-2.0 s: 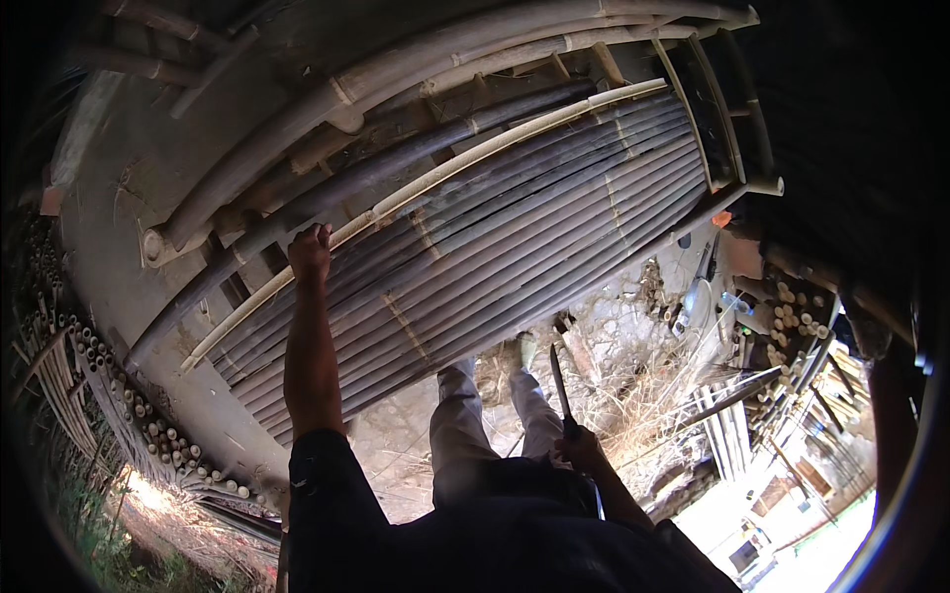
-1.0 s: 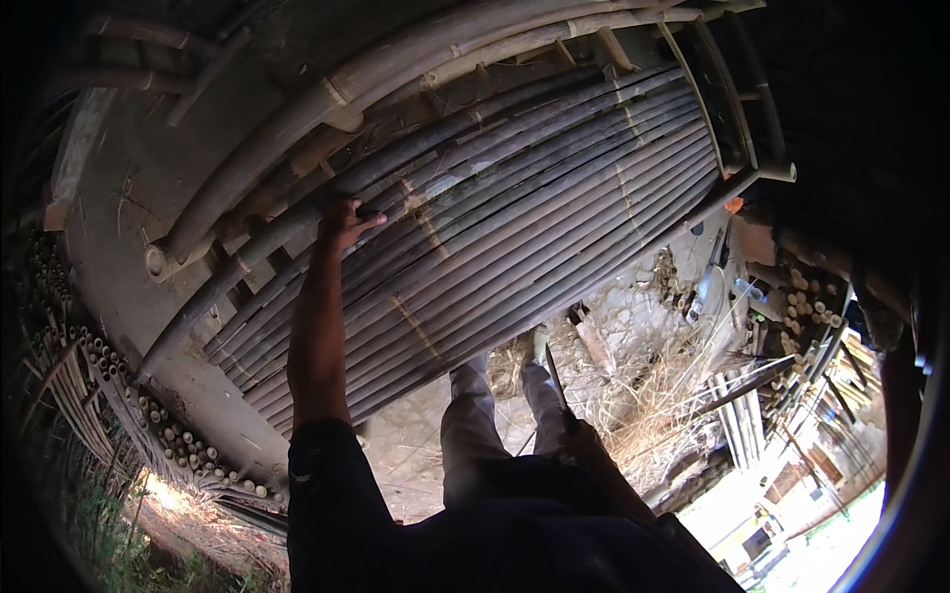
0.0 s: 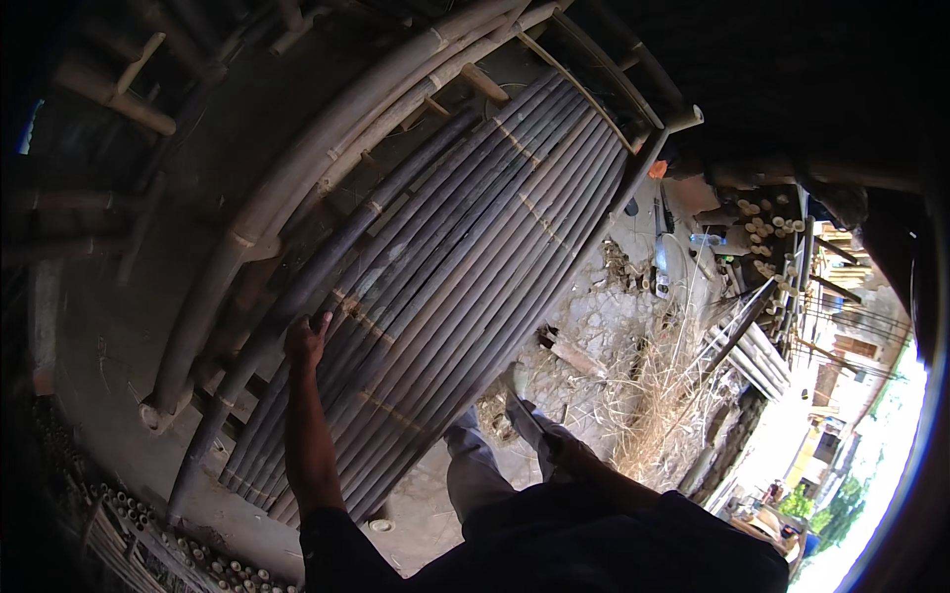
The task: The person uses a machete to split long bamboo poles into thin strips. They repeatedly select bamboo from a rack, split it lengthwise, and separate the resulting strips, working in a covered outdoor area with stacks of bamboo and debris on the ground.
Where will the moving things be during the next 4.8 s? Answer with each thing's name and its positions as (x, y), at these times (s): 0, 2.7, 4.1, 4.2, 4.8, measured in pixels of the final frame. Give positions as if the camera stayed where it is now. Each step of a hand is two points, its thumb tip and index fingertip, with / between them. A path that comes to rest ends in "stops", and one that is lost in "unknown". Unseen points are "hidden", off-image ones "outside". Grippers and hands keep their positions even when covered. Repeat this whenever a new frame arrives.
black-handled machete: (534, 424) (722, 552) (765, 587) (730, 590) (672, 521)
wide dark bamboo slat: (319, 274) outside outside outside outside
left hand: (331, 314)/(306, 315) outside unknown
right hand: (546, 460)/(555, 449) (677, 589)/(686, 560) outside (716, 589)/(729, 581) (667, 532)/(672, 521)

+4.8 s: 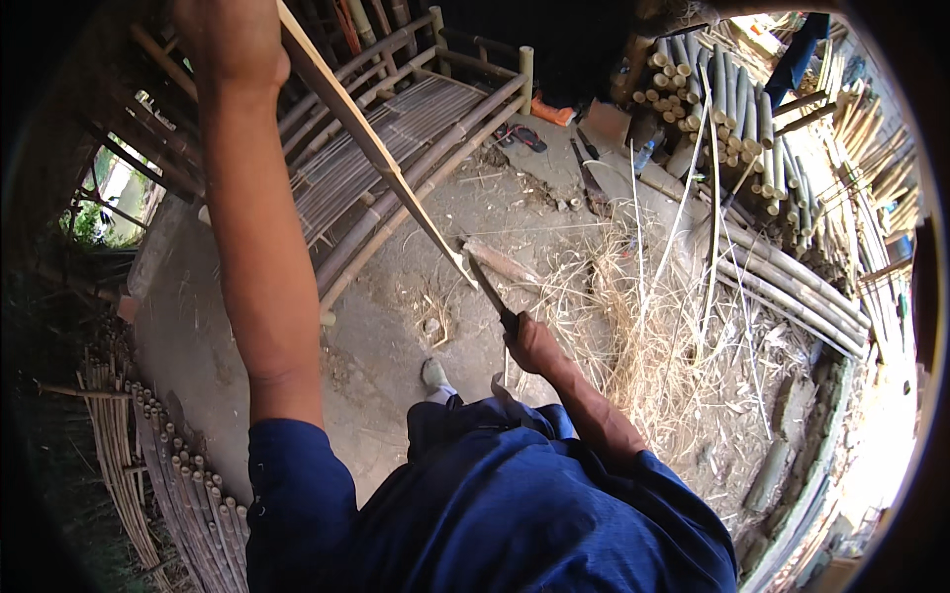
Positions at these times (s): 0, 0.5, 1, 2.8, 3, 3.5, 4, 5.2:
black-handled machete: (493, 294) (449, 259) (554, 336) (529, 321) (561, 308) (631, 210) (663, 276) (765, 75)
wide dark bamboo slat: (364, 136) (338, 127) (329, 124) (467, 137) (426, 72) (437, 30) hidden (744, 140)
right hand: (504, 328)/(516, 316) (468, 293)/(473, 280) (545, 360)/(550, 366) (523, 345)/(529, 345) (551, 341)/(560, 342) (625, 271)/(630, 267) (648, 323)/(649, 318) (751, 225)/(793, 154)

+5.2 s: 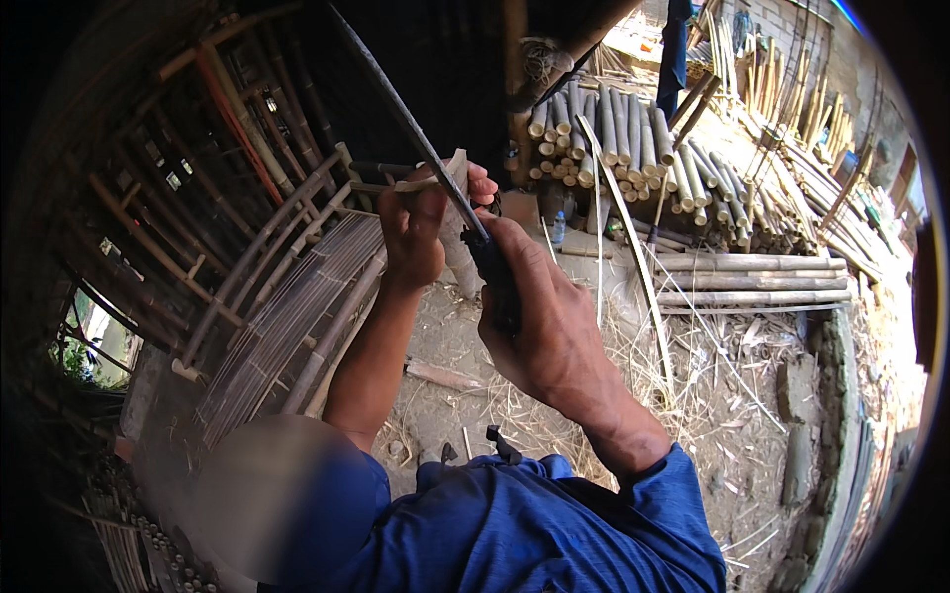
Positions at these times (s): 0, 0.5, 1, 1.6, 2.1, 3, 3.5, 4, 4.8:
black-handled machete: (430, 156) (446, 146) (451, 227) (446, 149) (465, 282) (441, 345) (438, 375) (442, 406) (431, 394)
wide dark bamboo slat: (453, 230) (456, 220) (433, 196) (449, 131) (444, 152) (384, 242) (387, 261) (342, 276) (344, 301)
split-off bamboo strip: hidden hidden hidden hidden (414, 155) (354, 225) (345, 272) (309, 287) (332, 322)
left hand: (428, 184)/(473, 180) (322, 156)/(362, 94) (437, 55)/(436, 39) (448, 53)/(421, 58) (406, 85)/(371, 82) (407, 266)/(397, 263) (399, 275)/(384, 286) (339, 265)/(322, 279) (300, 266)/(291, 277)
right hand: (493, 308)/(496, 213) (512, 290)/(506, 207) (479, 282)/(483, 248) (487, 189)/(493, 176) (454, 293)/(461, 291) (465, 373)/(468, 366) (446, 398)/(449, 389) (466, 439)/(471, 432) (436, 412)/(439, 413)

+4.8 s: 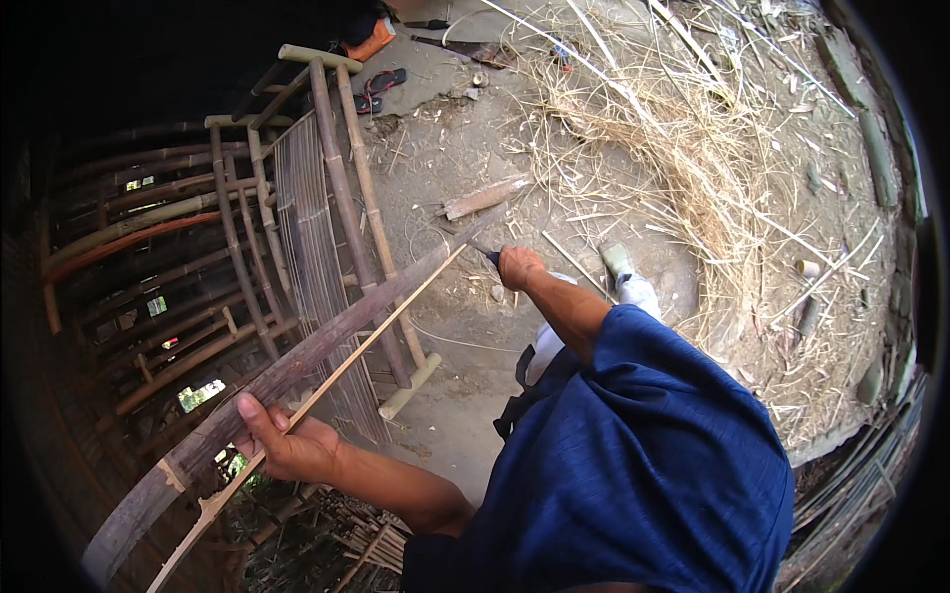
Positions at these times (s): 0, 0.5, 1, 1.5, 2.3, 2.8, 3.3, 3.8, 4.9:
black-handled machete: (487, 254) (507, 185) (524, 205) (557, 255) (320, 400) (268, 327) (244, 273) (279, 283) (364, 273)
wide dark bamboo slat: (304, 356) (351, 347) (362, 352) (379, 393) (248, 384) (198, 297) (248, 286) (282, 309) (307, 318)
split-off bamboo strip: (319, 393) (361, 377) (379, 400) (358, 451) (225, 425) (180, 272) (277, 308) (291, 316) (309, 314)
left hand: (235, 403)/(244, 416) (202, 579)/(210, 574) (224, 586)/(237, 580) outside (259, 424)/(260, 431) (214, 303)/(220, 312) (269, 330)/(277, 330) (301, 353)/(308, 354) (304, 334)/(311, 338)
right hand: (506, 269)/(510, 265) (545, 213)/(548, 206) (555, 246)/(545, 242) (620, 296)/(613, 276) (336, 442)/(322, 405) (278, 357)/(276, 344) (248, 288)/(254, 284) (276, 298)/(285, 293) (372, 304)/(380, 301)

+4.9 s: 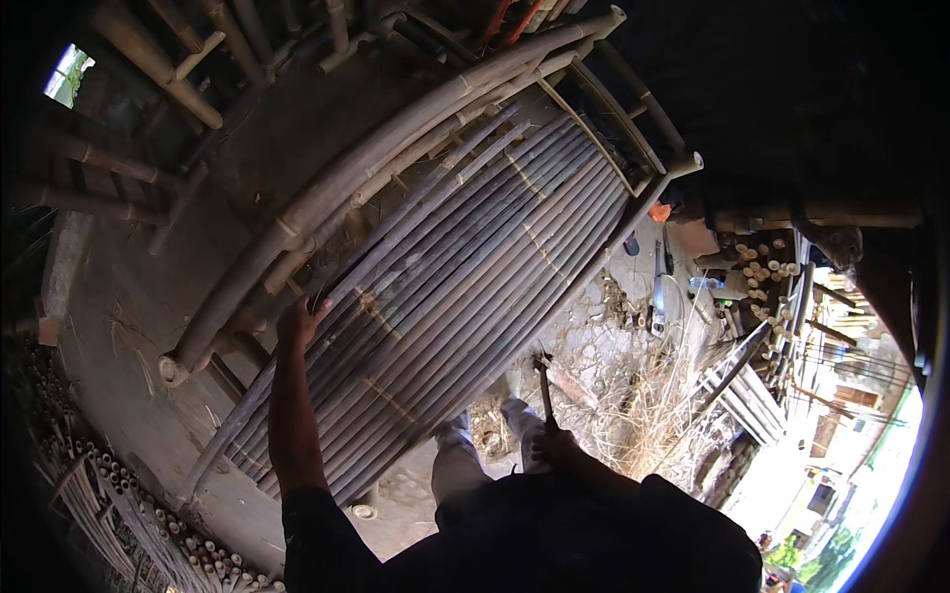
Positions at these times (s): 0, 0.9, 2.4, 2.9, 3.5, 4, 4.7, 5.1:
black-handled machete: (546, 397) (529, 416) (547, 374) (573, 399) (576, 409) (605, 365) (603, 211) (596, 238)
split-off bamboo strip: (364, 286) (356, 267) hidden hidden hidden hidden hidden hidden
left hand: (330, 302)/(306, 298) (337, 299)/(320, 297) (428, 457)/(414, 453) (474, 506)/(472, 503) (433, 498)/(422, 491) (467, 488)/(455, 482) (537, 423)/(527, 422) (455, 400)/(455, 424)
right hand: (533, 437)/(535, 438) (530, 465)/(539, 464) (555, 393)/(561, 398) (572, 419)/(581, 411) (566, 437)/(577, 422) (594, 395)/(602, 385) (589, 243)/(593, 247) (576, 267)/(586, 274)

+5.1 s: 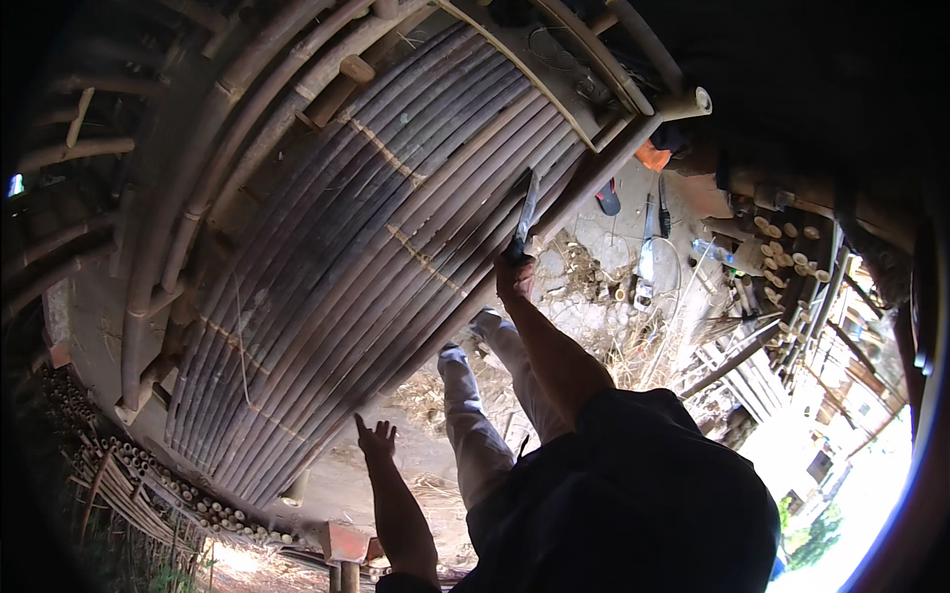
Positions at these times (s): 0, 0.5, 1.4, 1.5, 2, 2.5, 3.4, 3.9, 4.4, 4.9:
black-handled machete: (525, 215) (521, 209) (426, 165) (408, 146) (412, 170) (412, 170) (412, 170) (366, 157) (313, 227) (313, 227)
slim black-handled knife: (663, 211) (663, 211) (663, 211) (663, 211) (663, 211) (663, 211) (668, 238) (673, 380) (611, 470) (599, 442)
long narrow brown bamboo slat: hidden hidden hidden hidden (415, 309) (415, 309) (415, 309) (415, 309) (415, 309) (398, 291)
left hand: (352, 414)/(367, 426) (366, 399)/(358, 392) (348, 406)/(365, 399) (354, 405)/(372, 399) (423, 390)/(415, 385) (422, 317)/(406, 311) (432, 300)/(417, 294) (358, 213)/(328, 198) (384, 320)/(368, 309) (367, 361)/(363, 351)
right hand: (497, 255)/(518, 258) (493, 247)/(508, 250) (428, 214)/(458, 191) (412, 196)/(443, 170) (593, 346)/(612, 335) (657, 270)/(662, 265) (666, 258)/(668, 269) (665, 380)/(667, 371) (603, 472)/(598, 479) (590, 457)/(582, 462)

